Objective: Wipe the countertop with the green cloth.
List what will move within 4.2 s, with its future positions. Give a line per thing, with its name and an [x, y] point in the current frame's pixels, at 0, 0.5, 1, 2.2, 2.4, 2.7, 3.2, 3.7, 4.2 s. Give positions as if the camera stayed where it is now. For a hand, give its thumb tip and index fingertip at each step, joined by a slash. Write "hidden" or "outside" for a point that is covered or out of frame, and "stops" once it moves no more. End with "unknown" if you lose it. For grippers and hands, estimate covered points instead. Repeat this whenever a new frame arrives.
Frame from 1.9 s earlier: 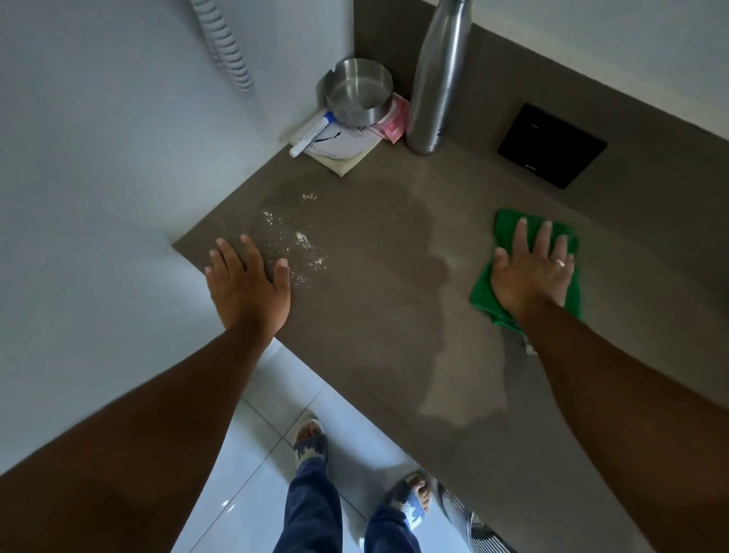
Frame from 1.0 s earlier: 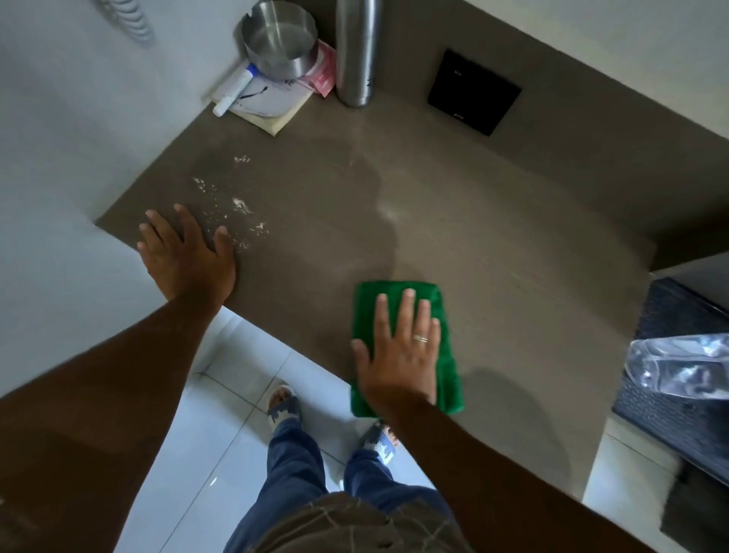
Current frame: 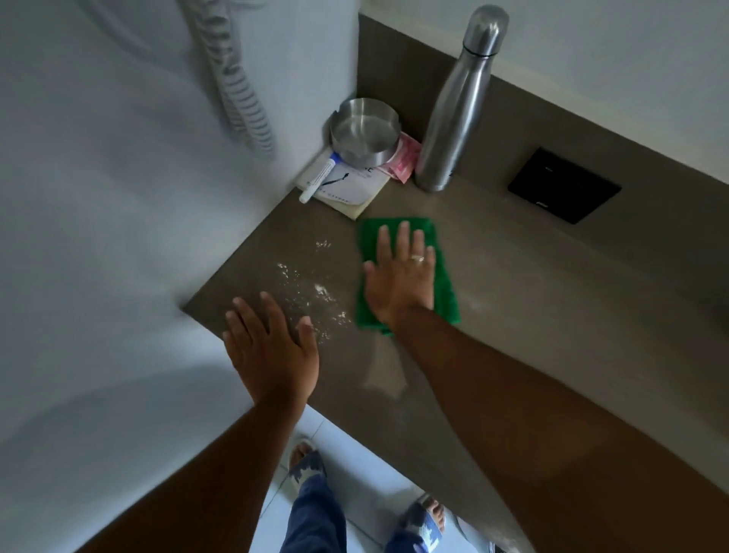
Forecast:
green cloth: [406, 275] [386, 286] [383, 286] [327, 349] [281, 296] [243, 313] [336, 369] [292, 259] [306, 263]
left hand: [302, 323]/[263, 301] [307, 322]/[257, 301] [405, 278]/[389, 239] [349, 338]/[338, 285] [312, 302]/[284, 261] [263, 317]/[258, 267] [358, 375]/[355, 317] [323, 256]/[301, 210] [343, 272]/[338, 224]
right hand: [369, 265]/[388, 232] [442, 289]/[454, 263] [443, 287]/[454, 262] [435, 291]/[454, 260] stops

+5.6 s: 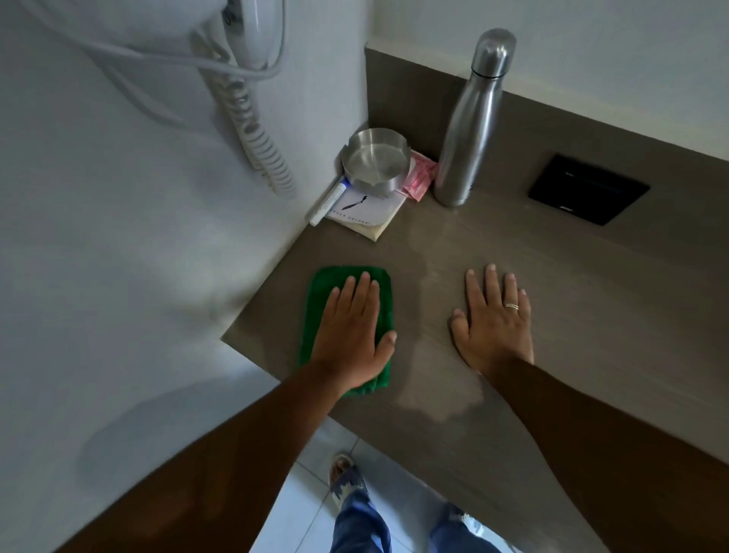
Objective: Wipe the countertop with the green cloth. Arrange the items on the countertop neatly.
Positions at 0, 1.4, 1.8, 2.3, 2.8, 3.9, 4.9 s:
green cloth: [347, 328] [520, 388] [541, 265] [577, 432] [577, 514] outside outside
left hand: [395, 346]/[376, 295] [351, 306]/[328, 271] [351, 306]/[329, 269] [349, 307]/[327, 272] [439, 350]/[424, 307] outside [588, 400]/[584, 369]
right hand: [458, 309]/[477, 273] [489, 357]/[511, 322] [509, 236]/[541, 218] [530, 397]/[549, 360] [608, 535]/[666, 520] outside outside

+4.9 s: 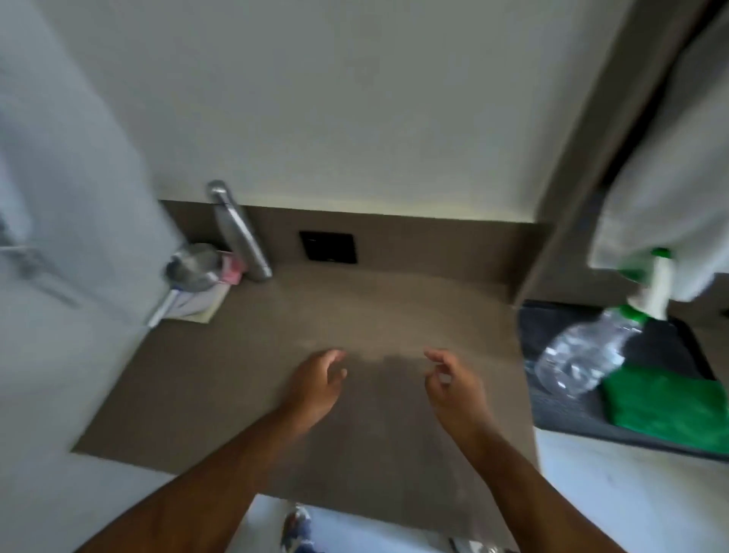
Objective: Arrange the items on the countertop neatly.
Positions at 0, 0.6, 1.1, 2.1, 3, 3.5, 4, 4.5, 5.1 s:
stainless steel bottle: [240, 233] [236, 231] [250, 239] [501, 248] [485, 253] [477, 257] stops
round metal ashtray: [194, 267] [192, 264] [199, 267] [436, 285] [448, 293] stops
pink pack of wet wipes: [230, 269] [230, 269] [230, 269] [230, 269] [230, 269] [230, 269] [210, 266] [314, 283] [331, 277]
left hand: [340, 372]/[340, 354] [179, 279]/[183, 268] [191, 294]/[193, 291] [422, 322]/[429, 321] [411, 320]/[408, 294] [201, 305]/[191, 289] [207, 278]/[205, 268] [297, 300]/[304, 282] [320, 297]/[314, 268]
right hand: [428, 373]/[423, 355] [203, 210]/[217, 179] [235, 217]/[246, 192] [506, 220]/[523, 192] [480, 235]/[502, 187] [270, 284]/[283, 259] [231, 273]/[224, 273] [336, 282]/[339, 286] [324, 295]/[337, 275]

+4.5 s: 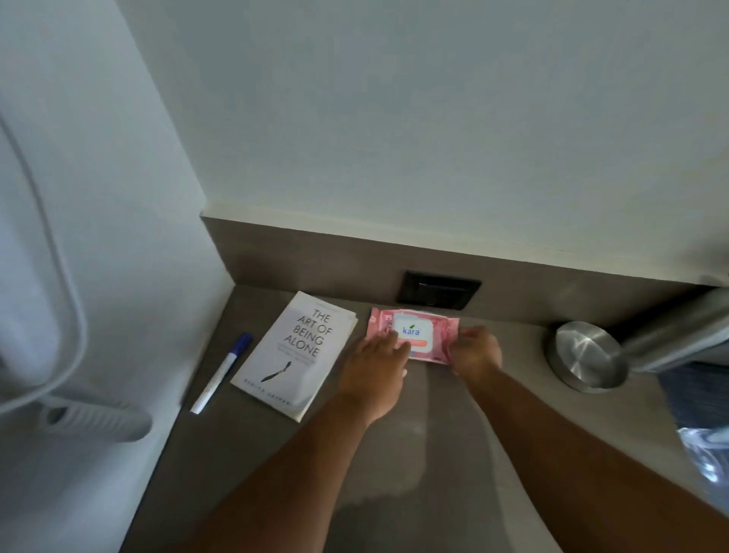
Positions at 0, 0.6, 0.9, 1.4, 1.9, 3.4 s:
pink pack of wet wipes: [413, 335] [435, 328] stops
white paperback book: [295, 353] [295, 353] [301, 349] [263, 344] [254, 340] [254, 336]
white marker with blue cap: [221, 373] [221, 373] [221, 373] [221, 373] [221, 373] [229, 349]
left hand: [406, 366]/[409, 338] [427, 358]/[412, 315] [362, 364]/[346, 322] [291, 369]/[260, 341] [256, 377]/[233, 356] [210, 385]/[210, 380]
right hand: [449, 339]/[450, 343] [439, 359]/[445, 326] [386, 362]/[384, 326] [284, 343]/[295, 307] [269, 337]/[277, 302] [254, 350]/[271, 301]

